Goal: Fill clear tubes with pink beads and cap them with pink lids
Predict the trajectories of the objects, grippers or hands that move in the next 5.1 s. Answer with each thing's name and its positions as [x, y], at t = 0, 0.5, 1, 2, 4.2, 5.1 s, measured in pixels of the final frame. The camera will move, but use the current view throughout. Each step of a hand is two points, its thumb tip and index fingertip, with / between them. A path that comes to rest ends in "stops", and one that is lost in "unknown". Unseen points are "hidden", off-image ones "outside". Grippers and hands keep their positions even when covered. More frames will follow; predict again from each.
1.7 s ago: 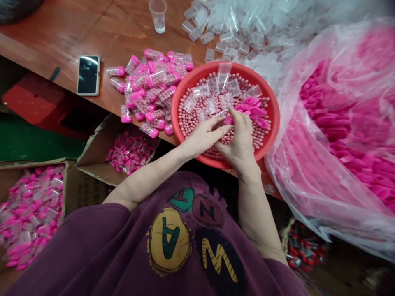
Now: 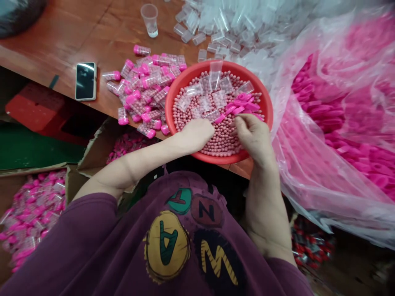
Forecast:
clear plastic tube: hidden [224, 123] [212, 120] [210, 118] hidden hidden
pink lid: hidden hidden [226, 115] [218, 109] hidden hidden
left hand: [206, 128]/[206, 133] [221, 131]/[223, 130] [211, 116]/[221, 111] [223, 112]/[220, 112] unknown
right hand: [232, 118]/[229, 121] [241, 108]/[233, 104] [222, 119]/[221, 118] [223, 110]/[218, 106] [216, 125]/[211, 118] [260, 119]/[255, 116]

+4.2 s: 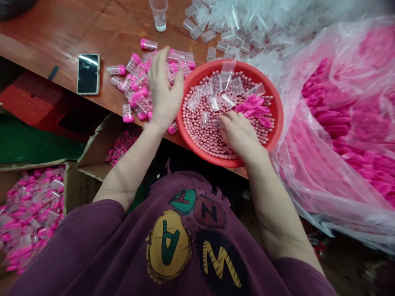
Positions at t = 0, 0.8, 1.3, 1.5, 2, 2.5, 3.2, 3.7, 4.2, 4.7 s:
clear plastic tube: hidden hidden [230, 120] [227, 128] [224, 120] [223, 126] [221, 131] [222, 130] [221, 122] [226, 120]
pink lid: hidden hidden hidden hidden hidden [241, 118] [240, 130] [241, 127] [245, 119] [239, 110]
right hand: [223, 127]/[218, 119] [270, 123]/[265, 119] [255, 116]/[248, 111] [246, 114]/[242, 113] [258, 97]/[252, 101] [230, 117]/[231, 116] [226, 134]/[228, 128] [231, 130]/[226, 125] [238, 124]/[238, 109] [239, 115]/[236, 101]

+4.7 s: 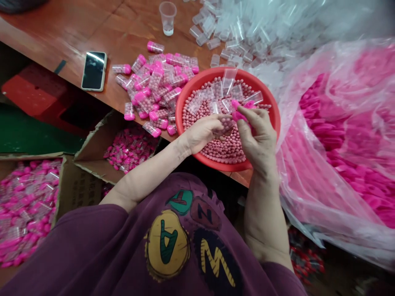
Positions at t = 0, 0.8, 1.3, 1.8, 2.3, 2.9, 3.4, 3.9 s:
pink lid: [238, 116] [237, 121] [232, 121] [232, 125] [231, 122] stops
left hand: [225, 125]/[234, 118] [236, 122]/[235, 124] [237, 124]/[237, 127] [243, 125]/[238, 128] [241, 124]/[237, 126] [244, 124]/[235, 125] [241, 126]/[232, 133] [233, 122]/[233, 128]
right hand: [238, 121]/[236, 107] [244, 122]/[237, 115] [236, 125]/[230, 122] [237, 127]/[231, 124] [235, 125]/[228, 123] [238, 130]/[242, 114] [213, 134]/[223, 126] [211, 137]/[224, 118]

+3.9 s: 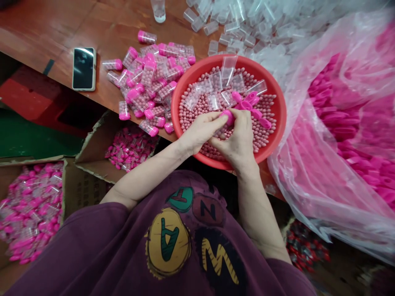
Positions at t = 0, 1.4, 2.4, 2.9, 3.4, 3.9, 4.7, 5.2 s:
clear plastic tube: hidden hidden hidden hidden hidden [240, 120] [225, 122] [225, 123]
pink lid: hidden hidden hidden hidden hidden [259, 98] [239, 113] [246, 113]
left hand: [233, 116]/[233, 123] [223, 109]/[230, 119] [213, 125]/[212, 130] [209, 133]/[209, 134] [224, 134]/[221, 138] [236, 132]/[236, 129] [226, 122]/[233, 119] [223, 123]/[233, 121]
right hand: [211, 133]/[223, 113] [206, 131]/[225, 107] [246, 122]/[240, 116] [264, 117]/[256, 114] [254, 112]/[251, 107] [257, 108]/[257, 92] [241, 119]/[236, 109] [247, 119]/[243, 110]

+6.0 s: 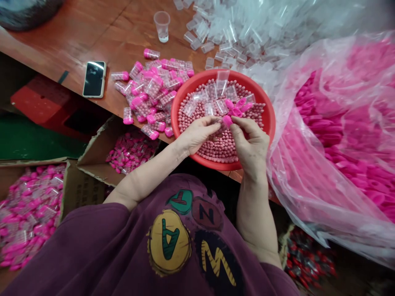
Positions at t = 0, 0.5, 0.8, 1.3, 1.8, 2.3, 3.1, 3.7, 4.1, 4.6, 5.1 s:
pink lid: [227, 121] [227, 121] [225, 122] [228, 122] [227, 120] [227, 122] [233, 123] [235, 126] [231, 129] [224, 129] [226, 130]
left hand: [223, 123]/[224, 122] [223, 123]/[225, 125] [222, 123]/[225, 126] [222, 121]/[224, 121] [225, 123]/[226, 124] [225, 119]/[224, 121] [227, 123]/[227, 123] [236, 139]/[226, 128] [228, 140]/[228, 132] [224, 139]/[225, 133] [229, 139]/[225, 132]
right hand: [232, 123]/[229, 117] [230, 126]/[224, 118] [229, 128]/[222, 120] [233, 128]/[227, 120] [231, 126]/[226, 117] [229, 129]/[225, 119] [236, 129]/[233, 119] [239, 133]/[236, 123] [235, 135]/[231, 126] [227, 136]/[221, 127] [234, 139]/[242, 118]

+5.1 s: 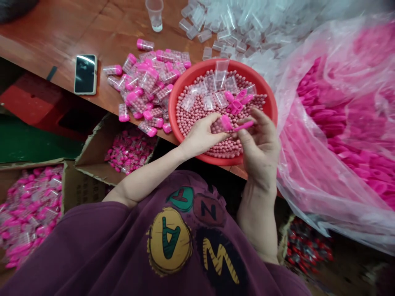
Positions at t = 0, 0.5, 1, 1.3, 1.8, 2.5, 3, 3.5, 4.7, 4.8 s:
clear plastic tube: [218, 126] [222, 134] [227, 136] [224, 137] [219, 137] [210, 127] [209, 127] [156, 60] hidden hidden
pink lid: [226, 123] [227, 128] [229, 126] [227, 128] [222, 128] [218, 114] [217, 118] [163, 50] hidden hidden
left hand: [230, 133]/[225, 126] [218, 139]/[226, 130] [223, 151]/[242, 115] [231, 136]/[231, 115] [221, 132]/[225, 115] [221, 120]/[219, 121] [228, 97]/[218, 125] [169, 47]/[169, 43] [213, 130]/[212, 136] [214, 133]/[214, 138]
right hand: [235, 133]/[243, 110] [216, 137]/[224, 117] [216, 145]/[223, 112] [214, 146]/[222, 115] [210, 138]/[216, 121] [206, 137]/[222, 107] [201, 134]/[216, 113] [213, 123]/[214, 111] [246, 125]/[239, 120] [245, 121]/[238, 115]

